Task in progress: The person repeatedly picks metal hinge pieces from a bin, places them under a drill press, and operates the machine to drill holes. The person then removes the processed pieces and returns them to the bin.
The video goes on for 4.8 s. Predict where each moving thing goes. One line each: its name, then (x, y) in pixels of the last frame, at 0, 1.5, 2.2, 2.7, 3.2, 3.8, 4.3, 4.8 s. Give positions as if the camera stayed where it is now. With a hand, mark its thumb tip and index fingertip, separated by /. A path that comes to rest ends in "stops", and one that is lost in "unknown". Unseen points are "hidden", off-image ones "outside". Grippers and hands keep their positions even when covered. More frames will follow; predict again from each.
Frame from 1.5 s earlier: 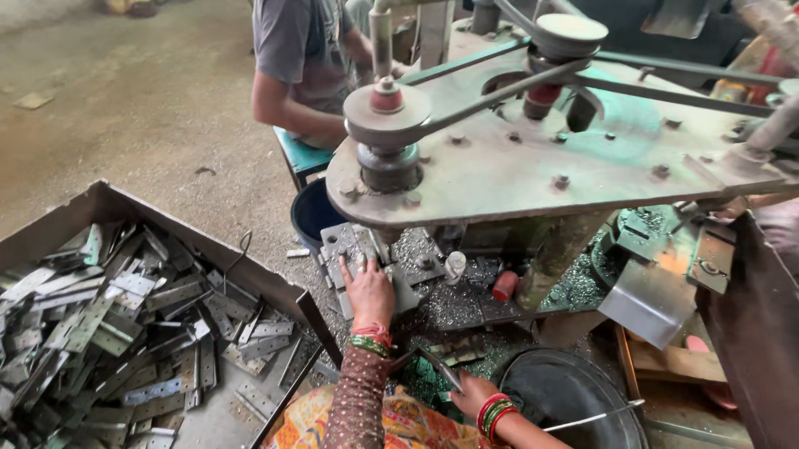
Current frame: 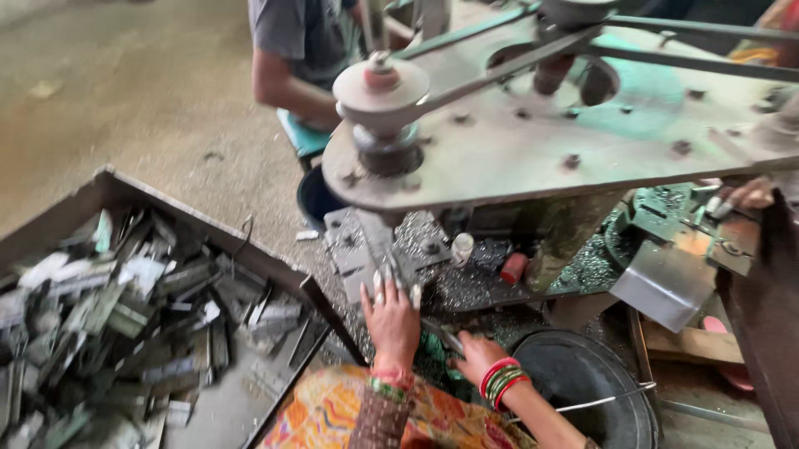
metal lever handle: (444, 337) (452, 333) (450, 337) (451, 333) (454, 345) (435, 338) (427, 341) (441, 337)
steel hinge: (387, 264) (395, 258) (382, 242) (381, 233) (374, 236) stops
left hand: (408, 299)/(398, 283) (404, 277)/(399, 263) (395, 269)/(391, 261) (399, 267)/(395, 260) (334, 323)/(316, 314) (313, 333)/(296, 328) (393, 317)/(388, 288) (414, 304)/(395, 276)
right hand: (453, 363)/(465, 346) (463, 363)/(480, 352) (462, 366)/(478, 361) (463, 366)/(482, 355) (461, 374)/(479, 364) (445, 369)/(462, 355) (436, 371)/(453, 356) (446, 365)/(464, 349)

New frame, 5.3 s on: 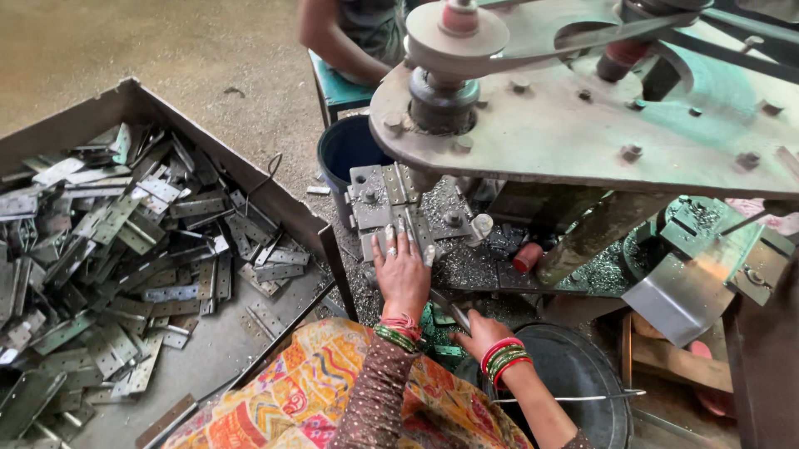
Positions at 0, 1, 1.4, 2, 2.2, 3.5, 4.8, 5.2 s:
steel hinge: (411, 232) (414, 215) (412, 203) (407, 189) (410, 190) hidden hidden hidden
steel hinge: hidden hidden hidden hidden hidden (389, 240) (419, 209) (413, 196)
left hand: (419, 252)/(408, 232) (423, 244)/(413, 232) (417, 231)/(413, 221) (414, 224)/(412, 220) (417, 223)/(411, 219) (419, 260)/(403, 237) (420, 246)/(415, 237) (421, 233)/(411, 226)
right hand: (452, 334)/(474, 325) (458, 348)/(474, 341) (460, 341)/(478, 333) (458, 342)/(473, 340) (460, 342)/(477, 336) (456, 327)/(479, 319) (457, 346)/(474, 342) (456, 347)/(474, 342)

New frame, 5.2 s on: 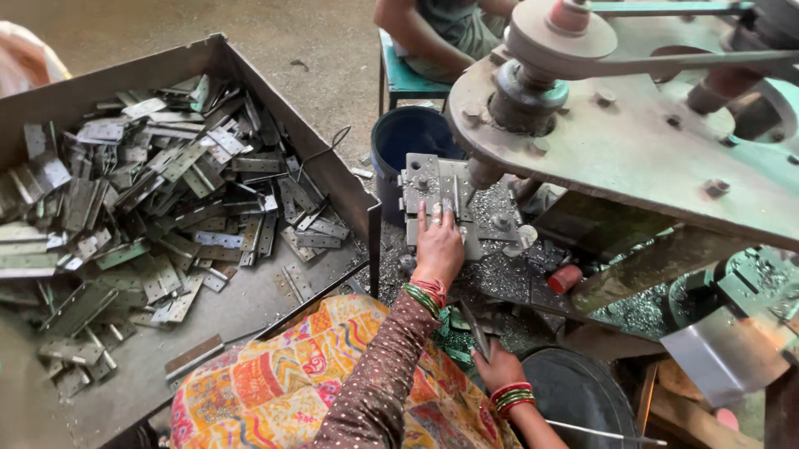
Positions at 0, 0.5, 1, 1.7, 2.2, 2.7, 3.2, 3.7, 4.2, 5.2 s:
metal lever handle: (474, 327) (473, 325) (479, 300) (483, 295) (484, 295) (491, 297) (491, 299) (490, 307) (484, 306) (481, 318)
steel hinge: (454, 196) (453, 186) (464, 177) (464, 177) (464, 177) (464, 177) (464, 177) (464, 177) (464, 177) hidden
steel hinge: hidden hidden hidden hidden (193, 299) (315, 248) (470, 230) (467, 209) (468, 219) (467, 202)
left hand: (460, 230)/(451, 223) (453, 237)/(447, 234) (380, 333)/(371, 307) (184, 301)/(171, 294) (214, 305)/(209, 299) (330, 261)/(318, 247) (482, 261)/(463, 229) (469, 229)/(462, 207) (468, 246)/(461, 225) (469, 230)/(460, 217)
right hand: (471, 352)/(490, 350) (471, 347)/(489, 347) (475, 325)/(499, 326) (483, 326)/(504, 316) (481, 328)/(507, 321) (490, 326)/(513, 321) (487, 325)/(511, 321) (487, 330)/(509, 329) (486, 335)/(507, 332) (482, 341)/(499, 332)

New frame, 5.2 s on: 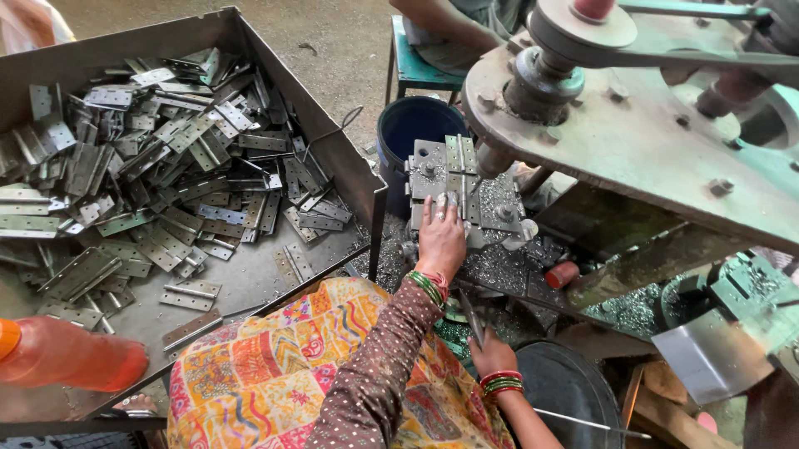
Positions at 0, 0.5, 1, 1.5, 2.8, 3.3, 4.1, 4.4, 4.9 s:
metal lever handle: (471, 313) (474, 315) (473, 316) (484, 305) (481, 303) (473, 305) (481, 301) (474, 314) (473, 325)
steel hinge: (462, 197) (461, 183) (460, 172) hidden hidden hidden hidden hidden hidden
steel hinge: hidden hidden hidden (467, 232) (467, 221) (462, 205) (465, 196) stops
left hand: (463, 225)/(455, 212) (460, 218)/(454, 211) (458, 208)/(454, 205) (467, 263)/(464, 243) (466, 246)/(460, 225) (467, 226)/(455, 215) (462, 220)/(458, 210) (461, 230)/(456, 221) (461, 224)/(455, 222)
right hand: (470, 336)/(487, 328) (470, 337)/(487, 335) (470, 334)/(486, 337) (477, 320)/(499, 322) (476, 322)/(499, 323) (470, 331)/(488, 331) (478, 329)/(497, 329) (471, 340)/(490, 341) (469, 341)/(485, 337)

